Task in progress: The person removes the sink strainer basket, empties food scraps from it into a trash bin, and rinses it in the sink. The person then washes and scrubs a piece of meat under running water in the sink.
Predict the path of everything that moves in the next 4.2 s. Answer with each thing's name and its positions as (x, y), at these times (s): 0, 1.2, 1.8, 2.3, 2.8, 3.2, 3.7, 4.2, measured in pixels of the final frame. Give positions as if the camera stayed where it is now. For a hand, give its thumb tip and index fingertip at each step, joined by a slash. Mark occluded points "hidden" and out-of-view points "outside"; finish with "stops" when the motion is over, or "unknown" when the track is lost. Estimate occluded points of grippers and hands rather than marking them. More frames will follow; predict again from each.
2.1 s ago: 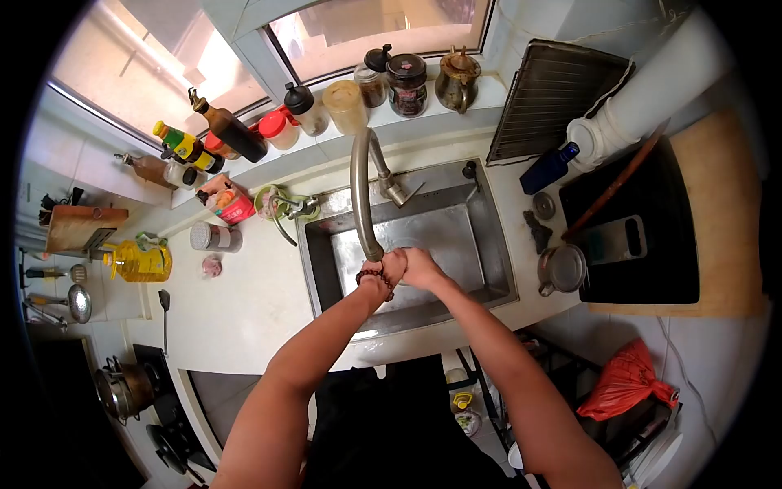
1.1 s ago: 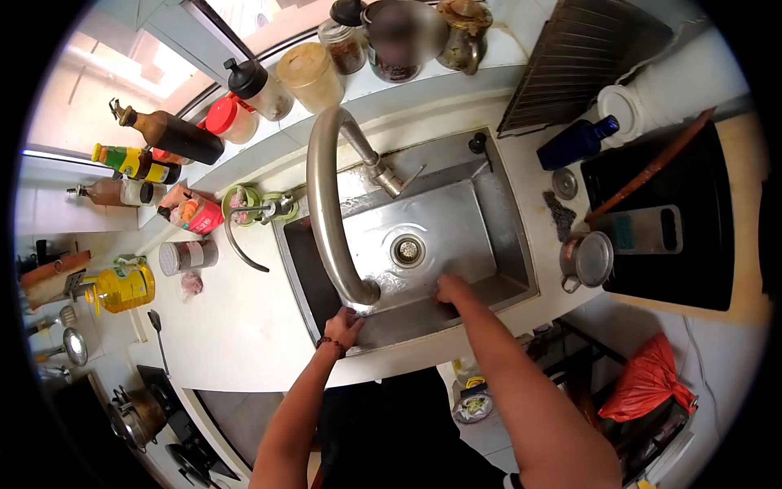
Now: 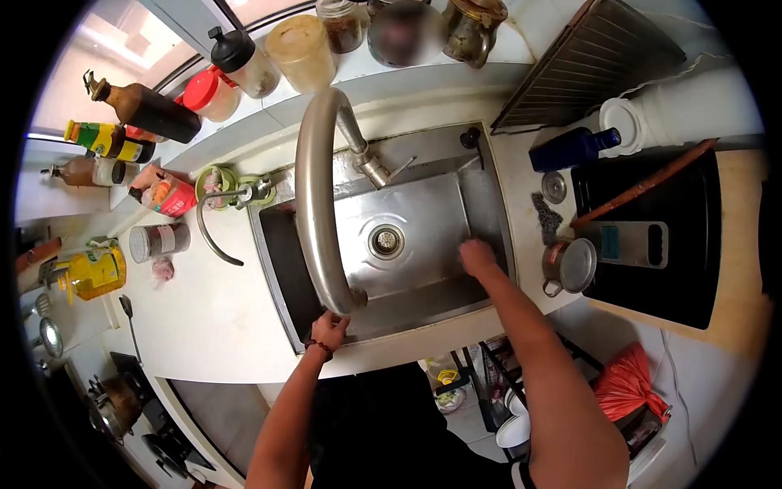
grey-pink dishcloth: (467, 247) (311, 346) (261, 387) (247, 352) (278, 354) (276, 379) (292, 394) (298, 413)
left hand: (349, 315)/(346, 315) (269, 320)/(283, 330) (247, 375)/(261, 351) (236, 362)/(202, 314) (240, 334)/(236, 329) (274, 412)/(247, 374) (277, 384)/(287, 375) (293, 402)/(295, 397)
right hand: (466, 258)/(466, 252) (356, 351)/(354, 343) (253, 394)/(246, 367) (298, 379)/(286, 341) (307, 360)/(327, 356) (301, 377)/(303, 360) (304, 420)/(303, 372) (285, 408)/(267, 387)

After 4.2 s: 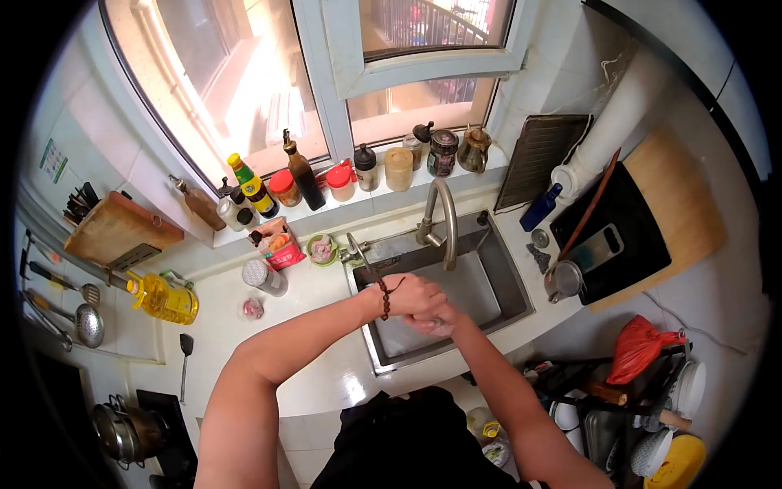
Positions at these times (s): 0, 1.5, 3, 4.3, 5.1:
grey-pink dishcloth: (428, 318) hidden (428, 283) (434, 295) (445, 275)
left hand: (428, 306)/(430, 299) (422, 292)/(424, 286) (432, 290)/(424, 287) (432, 277)/(435, 286) (444, 258)/(447, 271)
right hand: (422, 312)/(406, 311) (415, 308)/(432, 304) (433, 284)/(435, 278) (457, 251)/(452, 235) (454, 244)/(454, 232)

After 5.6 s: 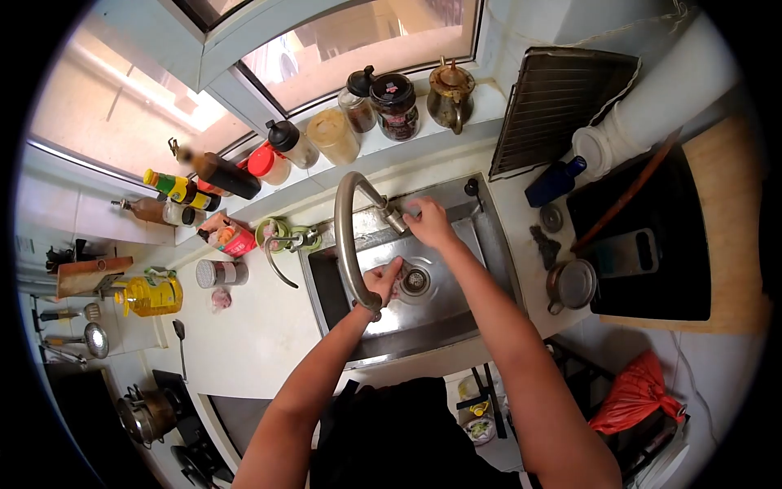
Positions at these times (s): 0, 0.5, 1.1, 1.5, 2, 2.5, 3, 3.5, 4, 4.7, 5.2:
grey-pink dishcloth: (391, 280) (417, 276) (473, 226) (475, 221) (478, 228) (450, 264) (476, 233) (484, 230) (478, 230) (423, 324) (342, 371)
left hand: (397, 258)/(399, 280) (428, 281)/(417, 269) (465, 213)/(476, 220) (461, 208)/(479, 213) (474, 225)/(482, 223) (441, 260)/(444, 247) (472, 234)/(476, 228) (476, 226)/(483, 223) (473, 229)/(482, 224) (432, 335)/(426, 306) (330, 364)/(332, 349)
right hand: (408, 219)/(411, 206) (461, 229)/(459, 211) (495, 204)/(474, 178) (495, 207)/(476, 179) (495, 206)/(474, 179) (500, 231)/(497, 210) (502, 210)/(484, 184) (449, 168)/(455, 172) (450, 165)/(455, 168) (430, 298)/(443, 306) (349, 367)/(353, 364)

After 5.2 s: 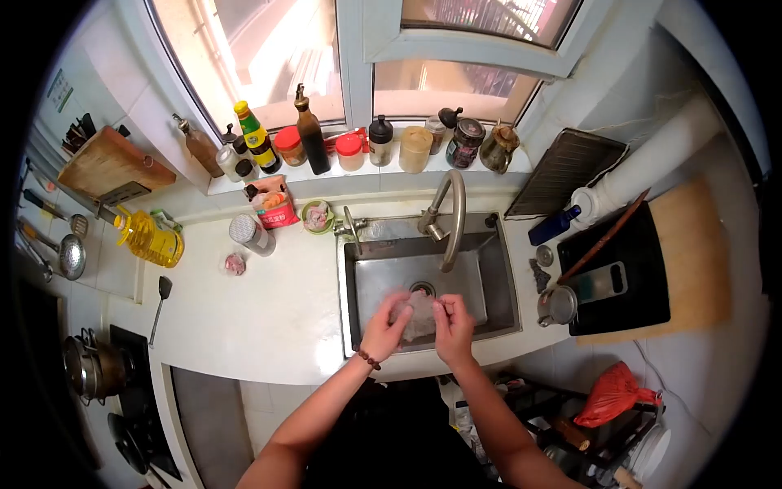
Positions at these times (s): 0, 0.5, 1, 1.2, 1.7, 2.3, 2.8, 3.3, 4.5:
grey-pink dishcloth: (419, 315) (402, 318) (359, 315) (361, 317) (377, 298) (399, 299) hidden hidden hidden
left hand: (406, 311)/(405, 300) (385, 337)/(381, 323) (356, 294)/(370, 291) (363, 300)/(373, 291) (373, 285)/(373, 281) (396, 283)/(395, 290) (407, 267)/(405, 272) (396, 251)/(399, 264) (410, 259)/(408, 269)
right hand: (435, 305)/(436, 304) (450, 306)/(443, 303) (363, 340)/(363, 333) (361, 350)/(358, 331) (384, 282)/(387, 290) (400, 277)/(399, 285) (420, 268)/(413, 278) (405, 263)/(403, 272) (422, 259)/(416, 268)

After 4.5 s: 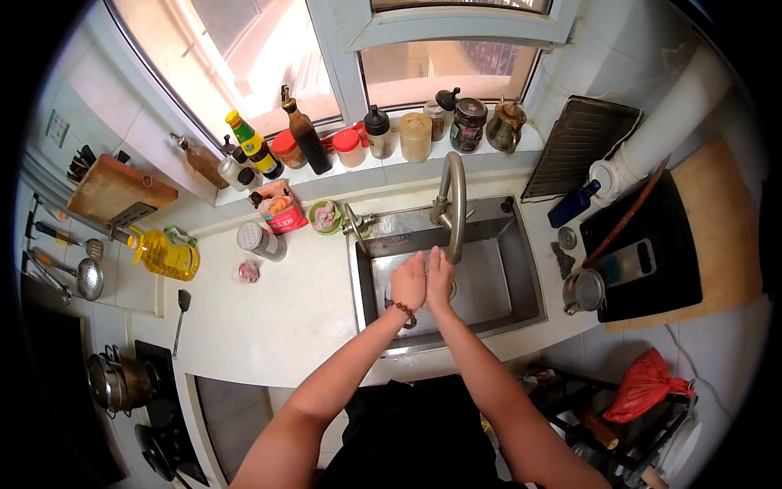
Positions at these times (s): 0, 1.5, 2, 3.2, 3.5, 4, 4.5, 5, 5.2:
left hand: (415, 253)/(416, 264) (403, 253)/(404, 262) (388, 242)/(392, 253) (398, 252)/(402, 261) (398, 255)/(402, 264) (423, 302)/(418, 286) (399, 264)/(395, 266) (397, 253)/(399, 267) (410, 257)/(404, 261)
right hand: (429, 251)/(424, 261) (415, 246)/(412, 263) (397, 252)/(398, 262) (403, 248)/(405, 268) (402, 250)/(408, 269) (426, 258)/(407, 264) (408, 261)/(411, 263) (406, 257)/(409, 271) (417, 251)/(417, 266)

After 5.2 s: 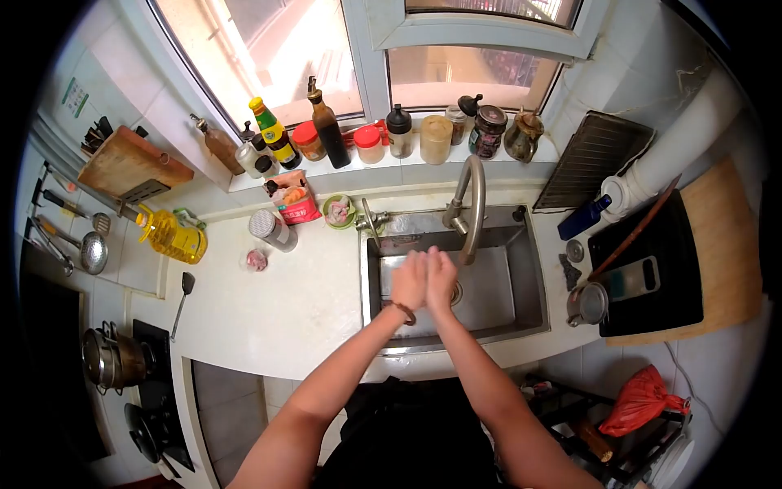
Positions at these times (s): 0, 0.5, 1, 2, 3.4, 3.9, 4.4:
grey-pink dishcloth: (415, 277) (414, 276) (419, 281) (405, 284) (423, 266) (431, 284) (428, 285)
left hand: (424, 255)/(417, 259) (413, 246)/(407, 252) (410, 260)/(414, 267) (404, 248)/(406, 259) (420, 276)/(416, 266) (416, 253)/(416, 268) (434, 262)/(430, 271)
right hand: (431, 250)/(430, 265) (420, 257)/(419, 272) (428, 250)/(430, 260) (413, 260)/(417, 278) (445, 255)/(439, 268) (436, 251)/(429, 261) (441, 256)/(431, 268)

